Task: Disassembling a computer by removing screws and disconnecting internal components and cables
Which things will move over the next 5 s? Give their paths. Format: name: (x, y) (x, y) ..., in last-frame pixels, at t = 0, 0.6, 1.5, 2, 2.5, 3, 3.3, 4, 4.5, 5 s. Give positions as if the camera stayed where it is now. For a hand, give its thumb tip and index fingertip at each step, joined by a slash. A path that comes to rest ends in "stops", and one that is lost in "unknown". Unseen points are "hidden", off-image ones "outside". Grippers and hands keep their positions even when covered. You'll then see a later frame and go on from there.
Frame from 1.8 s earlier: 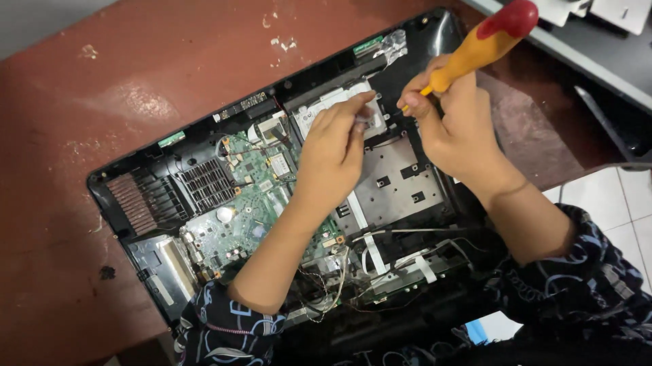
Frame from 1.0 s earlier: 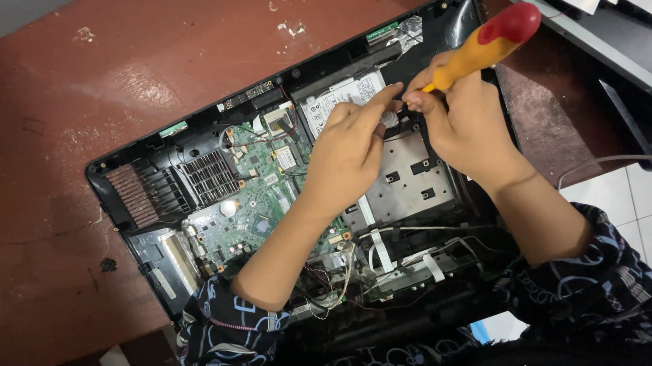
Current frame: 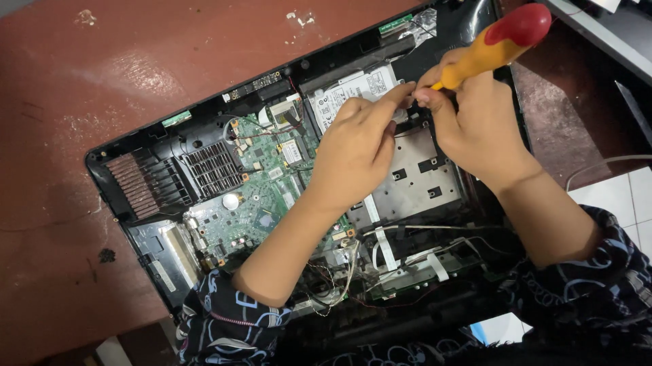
yellow screwdriver with red cap: (475, 61) (477, 51) (481, 52) (483, 53) (493, 57) (484, 69) (482, 81) (483, 62) (488, 67) (492, 62)
left hand: (385, 132)/(408, 90) (389, 126)/(409, 88) (388, 126)/(411, 89) (388, 125)/(409, 88) (396, 125)/(404, 92) (396, 125)/(399, 114) (397, 123)/(398, 114) (389, 122)/(405, 105) (396, 121)/(397, 115) (398, 124)/(403, 99)
right hand: (433, 92)/(426, 89) (427, 85)/(441, 69) (433, 85)/(441, 76) (431, 80)/(425, 91) (426, 82)/(435, 89) (418, 93)/(432, 95) (415, 98)/(404, 108) (428, 86)/(428, 95) (420, 90)/(424, 96) (432, 81)/(432, 92)

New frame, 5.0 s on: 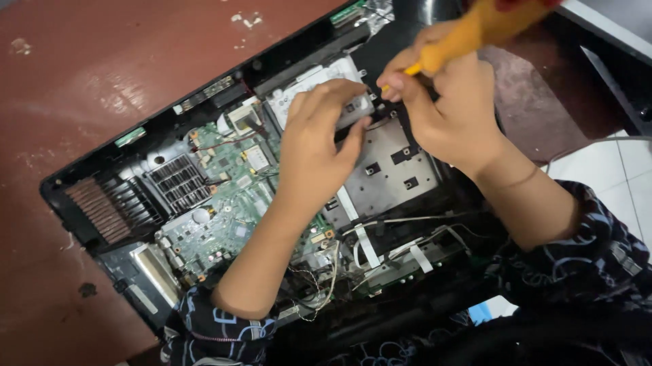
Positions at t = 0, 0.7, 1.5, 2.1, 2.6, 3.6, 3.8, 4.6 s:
yellow screwdriver with red cap: (450, 45) (430, 47) (433, 42) (435, 39) (436, 38) (425, 42) (423, 55) (394, 57)
left hand: (364, 119)/(364, 94) (361, 120)/(368, 97) (363, 121)/(369, 100) (363, 122)/(369, 97) (364, 121)/(369, 97) (363, 122)/(368, 98) (361, 123)/(365, 97) (371, 102)/(364, 93)
right hand: (391, 71)/(393, 82) (388, 77)/(388, 77) (393, 72)/(392, 72) (391, 73)/(401, 59) (389, 73)/(398, 64) (386, 78)/(394, 67) (367, 88)/(398, 80) (375, 99)/(386, 81)

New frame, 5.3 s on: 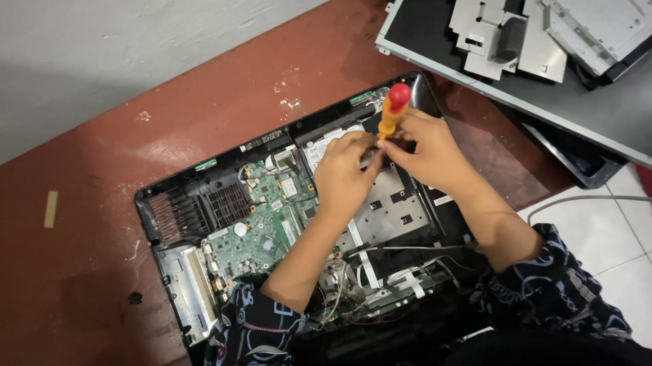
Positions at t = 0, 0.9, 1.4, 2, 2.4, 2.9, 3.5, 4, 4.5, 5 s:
yellow screwdriver with red cap: (389, 120) (387, 134) (374, 119) (366, 142) (381, 139) (386, 133) (379, 124) (380, 144) (381, 137) (392, 118)
right hand: (381, 144)/(387, 138) (379, 149)/(385, 139) (381, 143)/(385, 132) (374, 154)/(373, 140) (375, 155)/(381, 137) (375, 154)/(380, 134) (377, 146)/(381, 131) (375, 151)/(386, 147) (384, 144)/(380, 129) (382, 137)/(397, 129)

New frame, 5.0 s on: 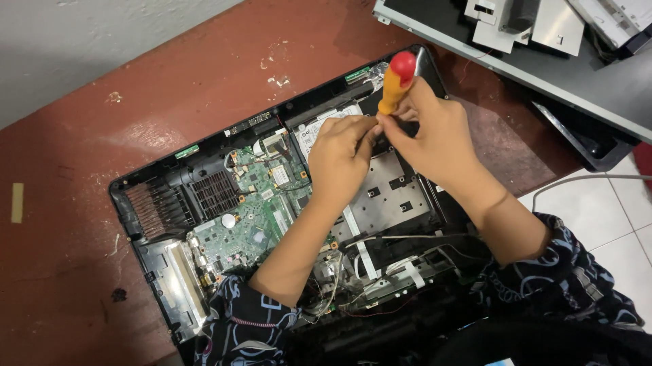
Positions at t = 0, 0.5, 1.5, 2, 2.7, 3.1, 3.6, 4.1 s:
yellow screwdriver with red cap: (391, 96) (388, 93) (384, 110) (388, 101) (382, 100) (381, 107) (379, 115) (378, 124)
left hand: (379, 128)/(378, 126) (377, 126)/(378, 126) (375, 129)/(377, 121) (378, 129)/(377, 122) (377, 127)/(379, 121) (371, 136)/(372, 136) (374, 127)/(373, 127) (295, 114)/(315, 88)
right hand: (381, 117)/(397, 108) (391, 112)/(383, 73) (426, 102)/(396, 63) (398, 86)/(409, 68) (388, 80)/(390, 46) (375, 89)/(361, 71) (377, 84)/(382, 53) (358, 114)/(396, 109)

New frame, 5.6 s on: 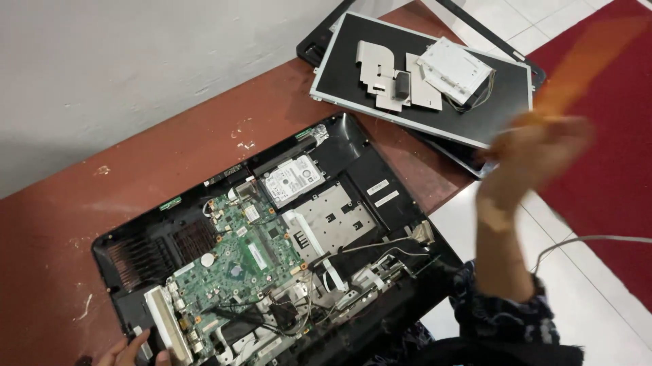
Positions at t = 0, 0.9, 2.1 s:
yellow screwdriver with red cap: (560, 91) (347, 131) (334, 133)
right hand: (534, 129)/(532, 125) (343, 117)/(345, 118) (329, 120)/(336, 122)

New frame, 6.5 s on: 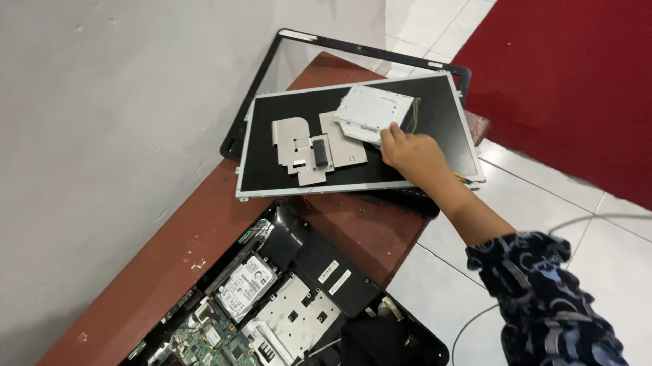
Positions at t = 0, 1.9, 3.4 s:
yellow screwdriver with red cap: (455, 176) hidden (486, 272)
silver optical disc drive: (375, 114) (309, 323) (421, 214)
right hand: (385, 148)/(388, 135) (398, 343)/(376, 341) (478, 233)/(479, 213)

